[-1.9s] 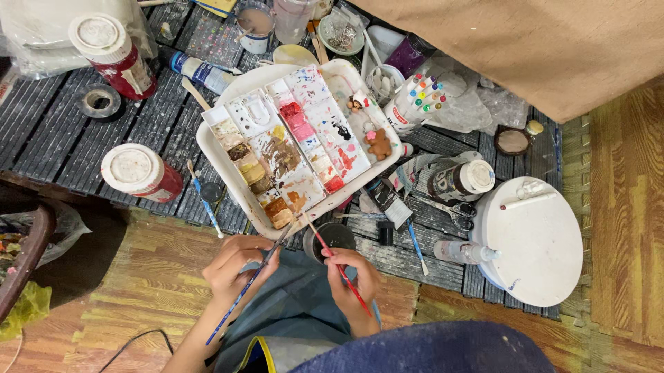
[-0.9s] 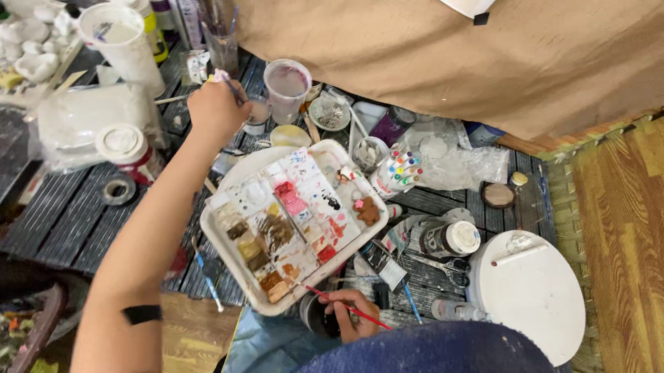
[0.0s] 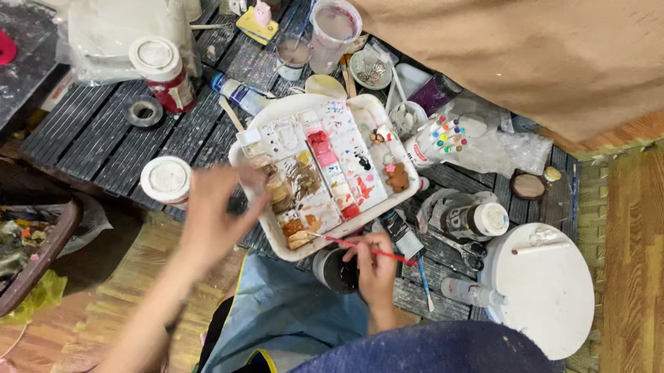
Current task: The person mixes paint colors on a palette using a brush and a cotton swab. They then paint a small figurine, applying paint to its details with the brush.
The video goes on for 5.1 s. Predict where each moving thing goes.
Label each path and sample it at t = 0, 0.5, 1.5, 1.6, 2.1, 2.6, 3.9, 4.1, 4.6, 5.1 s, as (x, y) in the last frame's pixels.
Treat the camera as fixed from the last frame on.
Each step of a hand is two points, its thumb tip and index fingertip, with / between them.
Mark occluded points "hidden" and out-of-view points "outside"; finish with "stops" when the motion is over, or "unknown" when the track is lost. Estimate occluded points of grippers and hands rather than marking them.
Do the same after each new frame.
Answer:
red paintbrush: (363, 248) (361, 230) (363, 231) (364, 232) (370, 240) (356, 241) (353, 235) (346, 234) (335, 238) (341, 237)
left hand: (263, 198)/(256, 181) (285, 257)/(271, 234) stops
right hand: (361, 244)/(361, 244) (360, 225)/(359, 228) (362, 228)/(360, 229) (364, 229)/(363, 230) (365, 237)/(362, 235) (342, 239)/(344, 236) (336, 232)/(335, 232) (333, 229)/(332, 230) (320, 234)/(320, 232) (328, 234)/(331, 232)

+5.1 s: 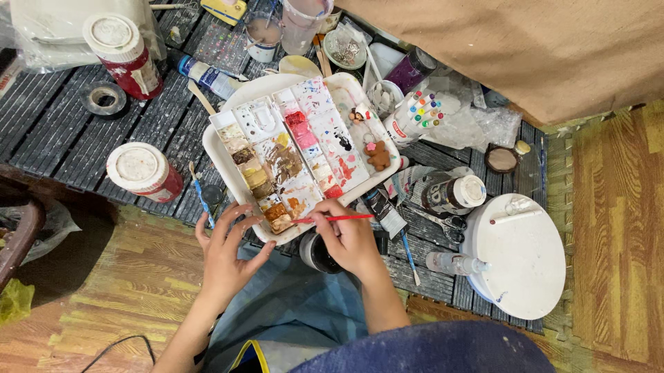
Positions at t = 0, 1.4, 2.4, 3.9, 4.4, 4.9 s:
red paintbrush: (328, 219) (399, 249) (395, 249) (377, 193) (380, 185) (403, 204)
white jar with black lid: (321, 253) (334, 250) (153, 224) (155, 137) stops
left hand: (273, 244)/(259, 220) (335, 283)/(332, 257) (180, 224)/(139, 224) (151, 222)/(116, 202) (159, 223)/(123, 203) (268, 217)/(261, 191)
right hand: (315, 216)/(317, 215) (394, 244)/(395, 241) (394, 247)/(393, 244) (369, 185)/(384, 150) (361, 197)/(384, 150) (360, 205)/(394, 198)

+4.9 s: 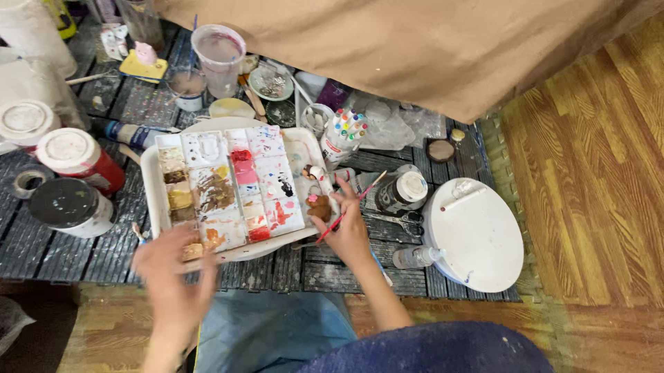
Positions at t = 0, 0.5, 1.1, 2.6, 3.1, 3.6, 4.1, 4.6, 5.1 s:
red paintbrush: (351, 207) (349, 233) (349, 233) (348, 238) (354, 240) (361, 253) (401, 246) (385, 257) (399, 275)
brown bear figurine with pink flower: (320, 207) (320, 207) (320, 207) (328, 210) (327, 209) (281, 233) (289, 247) (341, 247) (345, 253)
left hand: (212, 253)/(194, 230) (308, 191)/(317, 179) (307, 178)/(320, 159) (305, 228)/(313, 205) (307, 216)/(313, 199) (276, 242)/(273, 217) (284, 259)/(271, 219) (318, 264)/(311, 222) (323, 276)/(320, 239)
right hand: (311, 218)/(339, 204) (318, 229)/(342, 229) (316, 231)/(340, 230) (316, 234)/(340, 235) (323, 234)/(345, 236) (352, 240)/(349, 232) (404, 243)/(390, 230) (382, 255)/(372, 252) (374, 263)/(369, 259)

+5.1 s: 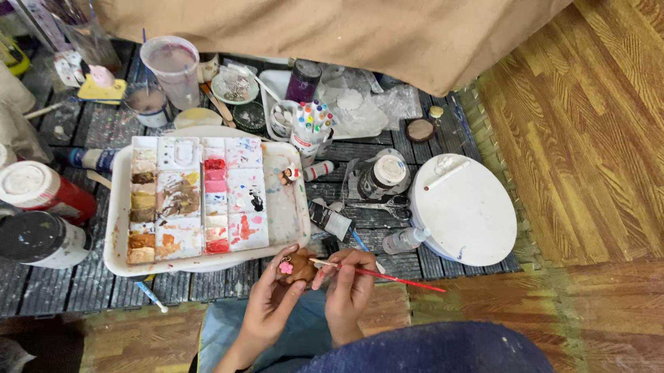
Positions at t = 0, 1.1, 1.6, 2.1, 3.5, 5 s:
red paintbrush: (378, 275) (356, 257) (213, 232) (206, 229) (247, 218) (357, 271)
brown bear figurine with pink flower: (297, 268) (224, 264) (56, 282) (89, 261) (116, 259) (275, 277)
left hand: (301, 285)/(293, 246) (233, 278)/(223, 251) (74, 287)/(36, 271) (103, 267)/(76, 248) (127, 268)/(108, 246) (286, 292)/(271, 257)
right hand: (350, 266)/(346, 261) (324, 247)/(328, 248) (179, 240)/(184, 234) (184, 238)/(187, 233) (232, 223)/(232, 221) (325, 271)/(318, 265)

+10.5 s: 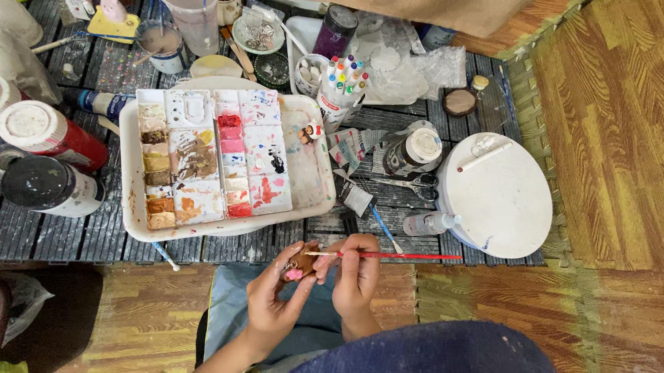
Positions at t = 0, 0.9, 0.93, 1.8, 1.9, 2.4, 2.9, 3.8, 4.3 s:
red paintbrush: (384, 255) (387, 257) (388, 257) (386, 255) (387, 255) (387, 258) (396, 246) (211, 196) (302, 215)
brown bear figurine with pink flower: (301, 262) (302, 263) (302, 263) (300, 263) (301, 263) (300, 263) (296, 255) (102, 282) (175, 264)
left hand: (312, 277)/(298, 242) (312, 277)/(300, 242) (312, 277)/(299, 242) (311, 277)/(298, 242) (311, 278)/(298, 243) (310, 277)/(297, 242) (301, 271)/(280, 231) (106, 293)/(79, 266) (185, 279)/(153, 241)
right hand: (353, 253)/(344, 247) (355, 253)/(347, 247) (355, 253)/(347, 247) (355, 253)/(345, 247) (354, 253)/(345, 247) (357, 255)/(347, 249) (372, 242)/(363, 240) (182, 215)/(186, 207) (266, 214)/(259, 212)

